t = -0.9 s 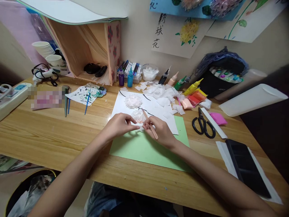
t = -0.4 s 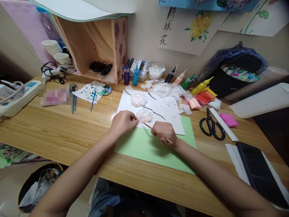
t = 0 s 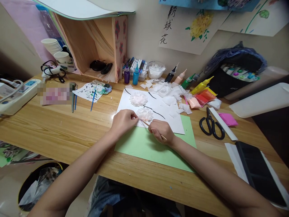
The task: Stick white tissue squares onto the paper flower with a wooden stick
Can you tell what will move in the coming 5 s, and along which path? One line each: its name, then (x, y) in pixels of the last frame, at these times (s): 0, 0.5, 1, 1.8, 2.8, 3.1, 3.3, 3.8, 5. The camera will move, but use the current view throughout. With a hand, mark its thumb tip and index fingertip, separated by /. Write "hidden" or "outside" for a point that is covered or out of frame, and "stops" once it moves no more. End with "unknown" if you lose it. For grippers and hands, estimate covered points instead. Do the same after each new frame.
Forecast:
flat wooden stick: (154, 130) (151, 123) (156, 125) (155, 126) (151, 112) (155, 125) (154, 126) (152, 124) (149, 108)
left hand: (138, 119)/(137, 120) (131, 114)/(133, 115) (132, 115)/(133, 115) (138, 121)/(136, 124) (138, 118)/(136, 120) (138, 118)/(137, 120) (139, 118)/(137, 120) (139, 119)/(137, 121) (135, 116)/(136, 117)
right hand: (152, 128)/(152, 135) (150, 114)/(151, 127) (153, 117)/(153, 131) (154, 121)/(154, 133) (149, 100)/(149, 117) (152, 118)/(152, 131) (151, 121)/(151, 132) (150, 119)/(151, 130) (148, 95)/(149, 110)

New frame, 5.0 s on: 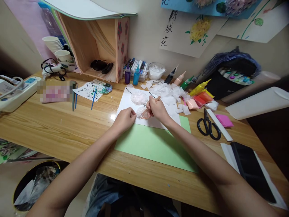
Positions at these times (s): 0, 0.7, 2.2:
flat wooden stick: (149, 108) (181, 112) (164, 111)
black smartphone: (252, 171) (252, 171) (261, 160)
left hand: (135, 115)/(136, 117) (135, 113)/(135, 117) (150, 120)/(146, 119)
right hand: (148, 95)/(149, 110) (174, 106)/(174, 107) (237, 161)/(260, 161)

